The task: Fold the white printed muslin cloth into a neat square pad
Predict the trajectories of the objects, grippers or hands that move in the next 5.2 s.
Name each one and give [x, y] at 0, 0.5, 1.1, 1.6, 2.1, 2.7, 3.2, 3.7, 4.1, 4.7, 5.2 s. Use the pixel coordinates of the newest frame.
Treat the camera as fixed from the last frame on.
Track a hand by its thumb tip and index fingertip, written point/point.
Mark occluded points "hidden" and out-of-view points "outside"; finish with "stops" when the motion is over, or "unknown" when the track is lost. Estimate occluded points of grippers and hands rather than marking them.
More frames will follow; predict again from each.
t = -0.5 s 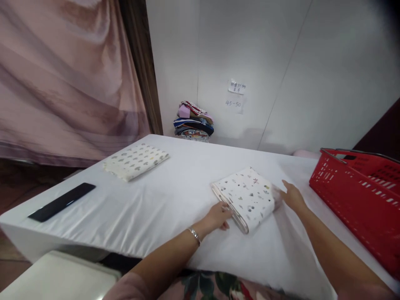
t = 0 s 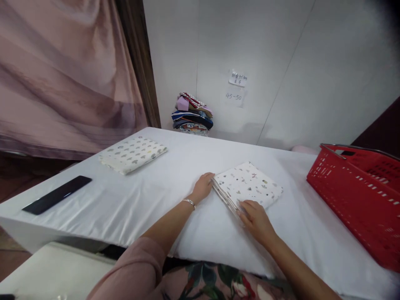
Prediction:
white printed muslin cloth: [248, 188] [247, 188] [247, 188] [247, 187] [244, 186] [238, 190] [238, 192] [240, 192] [258, 193] stops
left hand: [211, 182]/[215, 175] [214, 177]/[213, 178] [214, 177]/[212, 179] [218, 189]/[226, 189] [230, 193]/[236, 194] [232, 198]/[237, 200] [230, 195]/[234, 195] [221, 175]/[217, 177] [236, 189]/[229, 192] [236, 190]/[229, 191] [237, 188]/[230, 188]
right hand: [240, 212]/[237, 206] [240, 215]/[236, 209] [240, 214]/[237, 211] [239, 214]/[235, 209] [244, 200]/[241, 201] [254, 177]/[255, 169] [250, 171]/[252, 167] [263, 181]/[269, 182] [267, 170]/[271, 166] [242, 169]/[243, 165] [252, 175]/[254, 169]

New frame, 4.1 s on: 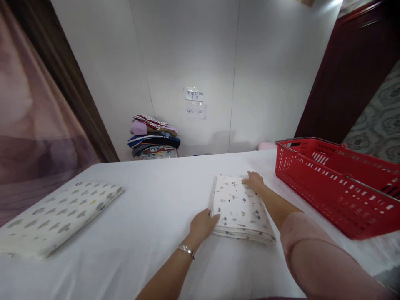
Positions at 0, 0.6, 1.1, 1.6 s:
left hand: [216, 214]/[211, 220] [217, 216]/[211, 218] [217, 212]/[210, 215] [221, 209]/[215, 212]
right hand: [242, 179]/[245, 173] [218, 187]/[219, 181] [230, 190]/[231, 182] [255, 202]/[262, 193]

